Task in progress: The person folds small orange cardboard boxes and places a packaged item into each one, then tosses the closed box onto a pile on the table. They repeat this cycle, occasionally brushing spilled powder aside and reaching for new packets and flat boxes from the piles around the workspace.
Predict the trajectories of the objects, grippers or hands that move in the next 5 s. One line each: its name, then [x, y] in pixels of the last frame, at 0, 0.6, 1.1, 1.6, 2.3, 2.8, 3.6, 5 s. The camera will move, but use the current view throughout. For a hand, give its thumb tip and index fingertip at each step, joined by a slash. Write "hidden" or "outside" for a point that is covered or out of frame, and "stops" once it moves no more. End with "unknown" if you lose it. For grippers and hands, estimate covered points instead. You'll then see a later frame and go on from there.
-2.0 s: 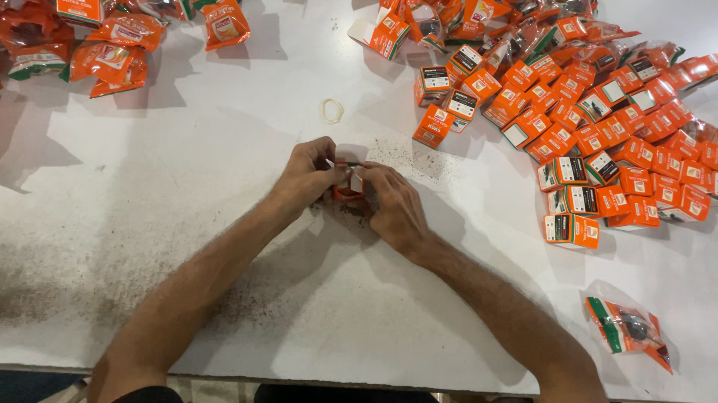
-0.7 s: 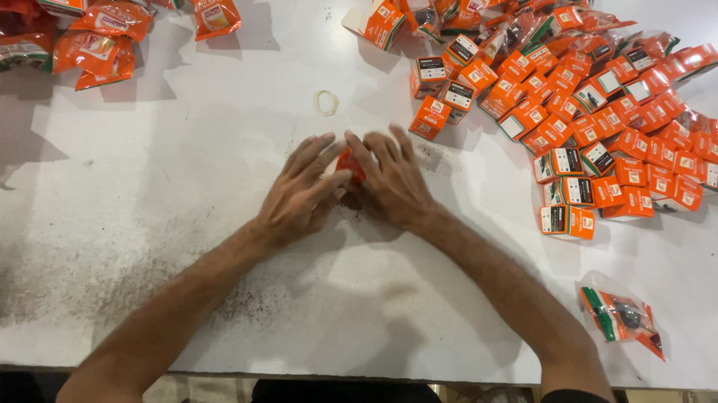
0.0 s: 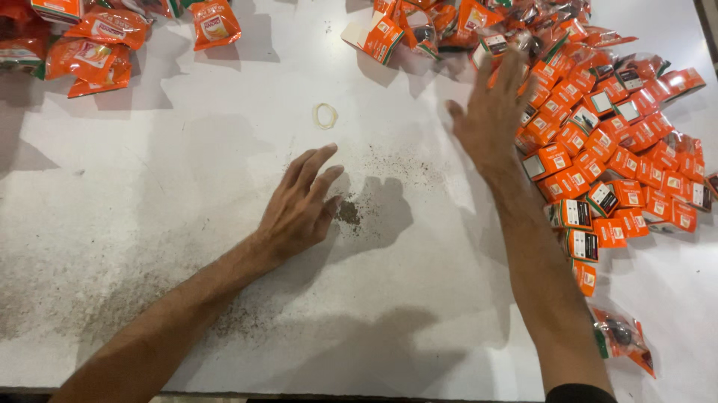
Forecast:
small orange cardboard box: [427, 136] [488, 100] stops
small orange cardboard box: [377, 36] [352, 72] [348, 161] [361, 188] [364, 189] [355, 186] stops
orange plastic packet: [214, 25] [214, 25] [258, 80] [361, 185] [357, 189] [354, 188] [346, 176] hidden
left hand: [339, 200]/[339, 169] [249, 64]/[232, 22] [269, 83]/[259, 65] [344, 197]/[353, 183] [353, 176]/[352, 170] [348, 169]/[349, 139] [353, 178]/[350, 163] [346, 203]/[345, 191]
right hand: [443, 98]/[483, 57] [348, 86]/[361, 40] [348, 179]/[373, 123] [361, 206]/[350, 172] [367, 204]/[359, 160] [346, 206]/[357, 165] [352, 206]/[353, 164] [358, 207]/[364, 176]

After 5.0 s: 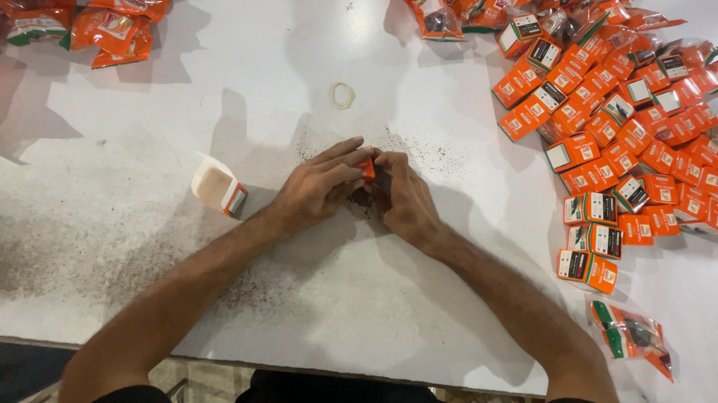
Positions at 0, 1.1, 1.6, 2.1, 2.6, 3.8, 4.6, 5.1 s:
small orange cardboard box: [367, 171] [426, 116] stops
small orange cardboard box: [221, 191] [308, 169] [332, 167] [346, 173] [340, 167] [334, 166] [342, 155] [492, 120]
small orange cardboard box: hidden hidden hidden hidden [147, 144] [147, 144] [147, 144] [155, 114]
orange plastic packet: [104, 30] hidden [170, 46] [335, 159] [336, 162] [334, 164] hidden hidden
orange plastic packet: [126, 48] [126, 48] [205, 37] [198, 36] stops
left hand: [360, 186]/[360, 174] [137, 49]/outside [192, 60]/[163, 45] [331, 173]/[344, 149] [331, 161]/[330, 151] [325, 159]/[335, 139] [316, 186]/[326, 166] [188, 126]/[130, 85]
right hand: [373, 192]/[380, 160] [320, 191]/[327, 144] [345, 185]/[350, 147] [341, 195]/[347, 146] [344, 191]/[344, 146] [348, 190]/[348, 160] [340, 182]/[351, 133] [361, 156]/[375, 112]

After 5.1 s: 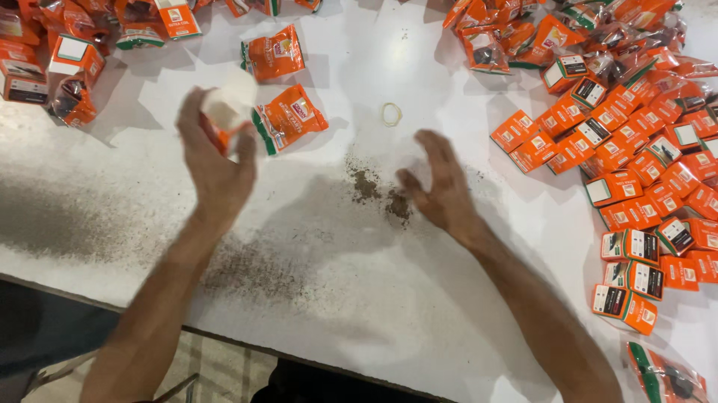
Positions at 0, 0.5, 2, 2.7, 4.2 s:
small orange cardboard box: [227, 118] [379, 185] [388, 186] [381, 177] [387, 180]
orange plastic packet: [289, 119] [289, 119] [389, 179] [381, 173] hidden
left hand: [253, 131]/[212, 91] [358, 201]/[372, 161] [389, 183]/[387, 171] [381, 171]/[378, 166] [375, 195]/[382, 179]
right hand: [401, 173]/[419, 134] [377, 207]/[381, 159] [382, 198]/[387, 162] [388, 199]/[395, 161] [391, 198]/[390, 175]

